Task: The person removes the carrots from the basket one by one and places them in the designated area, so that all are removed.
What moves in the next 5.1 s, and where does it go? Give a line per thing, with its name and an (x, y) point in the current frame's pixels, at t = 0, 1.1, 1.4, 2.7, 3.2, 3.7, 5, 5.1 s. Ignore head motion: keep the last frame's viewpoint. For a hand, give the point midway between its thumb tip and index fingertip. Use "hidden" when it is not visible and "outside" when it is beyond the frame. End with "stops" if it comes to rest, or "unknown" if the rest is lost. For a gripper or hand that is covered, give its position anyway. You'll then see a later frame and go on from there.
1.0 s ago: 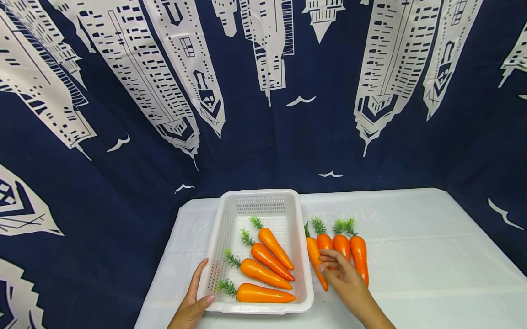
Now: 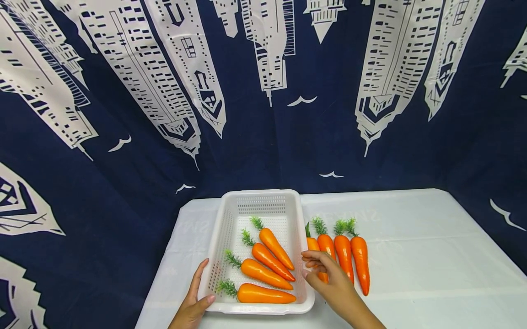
right hand: (307, 262) (272, 274) (267, 278) (255, 292) stops

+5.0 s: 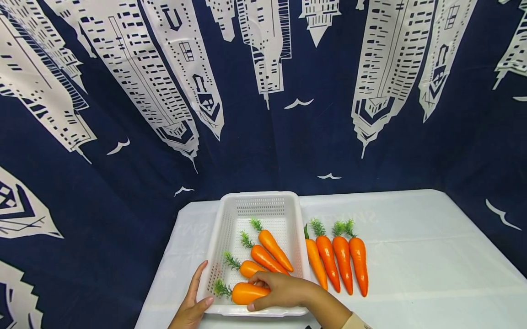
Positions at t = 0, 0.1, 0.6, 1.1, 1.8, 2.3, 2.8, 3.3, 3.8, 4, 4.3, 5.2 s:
light orange toy carrot: (254, 293) (254, 293) (252, 292) (250, 292) (252, 278) (257, 270) (264, 258) (276, 248) (294, 241) (295, 241) (309, 240) (332, 243)
right hand: (254, 298) (254, 297) (255, 292) (254, 291) (256, 276) (262, 266) (270, 256) (282, 245) (301, 237) (303, 237) (316, 236) (339, 237)

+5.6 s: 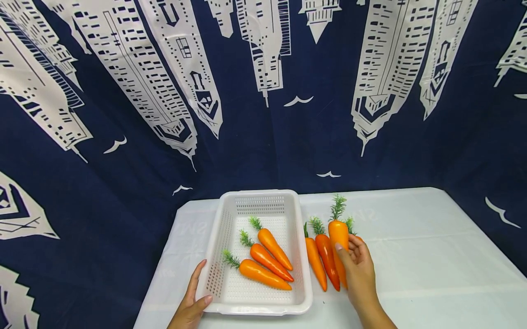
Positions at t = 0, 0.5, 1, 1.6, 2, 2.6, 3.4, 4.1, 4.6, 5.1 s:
light orange toy carrot: (339, 243) (351, 246) (365, 247) (373, 255) (372, 257) stops
right hand: (346, 238) (358, 240) (372, 244) (383, 248) (382, 251) (382, 253) (387, 254) (387, 253) (390, 249) (381, 245)

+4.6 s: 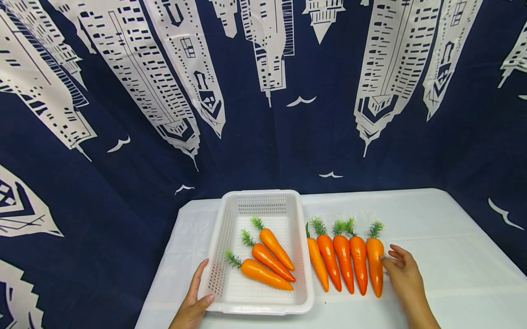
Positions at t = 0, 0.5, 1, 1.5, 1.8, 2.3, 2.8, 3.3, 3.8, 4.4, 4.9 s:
right hand: (392, 250) (383, 246) (370, 245) (358, 245) (351, 245) (339, 249) (326, 254) (315, 259) (309, 259) (291, 260) (279, 257)

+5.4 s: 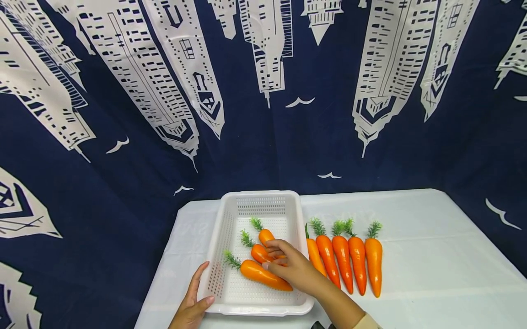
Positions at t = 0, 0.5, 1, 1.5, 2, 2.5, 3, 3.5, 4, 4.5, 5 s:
dark orange toy carrot: (264, 257) (264, 257) (264, 257) (265, 260) (260, 274) (259, 282) (259, 281) (258, 279) (256, 274) (255, 271) (255, 266)
light orange toy carrot: (262, 275) (262, 275) (262, 275) (262, 275) (253, 286) (247, 292) (247, 295) (264, 285) stops
right hand: (269, 254) (261, 257) (259, 261) (261, 262) (260, 271) (259, 284) (261, 285) (261, 279) (260, 275) (258, 271) (258, 266)

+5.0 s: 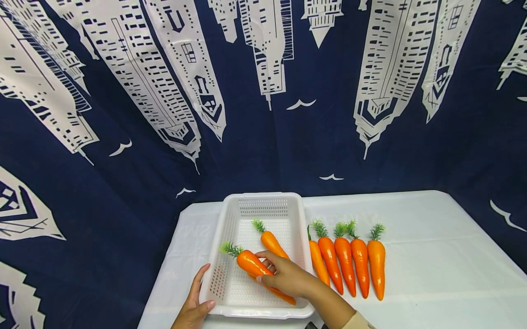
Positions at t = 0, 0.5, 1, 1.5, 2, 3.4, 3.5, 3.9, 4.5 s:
dark orange toy carrot: (256, 268) (257, 262) (258, 260) (262, 253) (265, 249) (301, 231) (301, 231) (313, 238) (325, 241)
right hand: (259, 268) (261, 262) (263, 260) (266, 254) (270, 250) (305, 229) (307, 230) (318, 235) (329, 239)

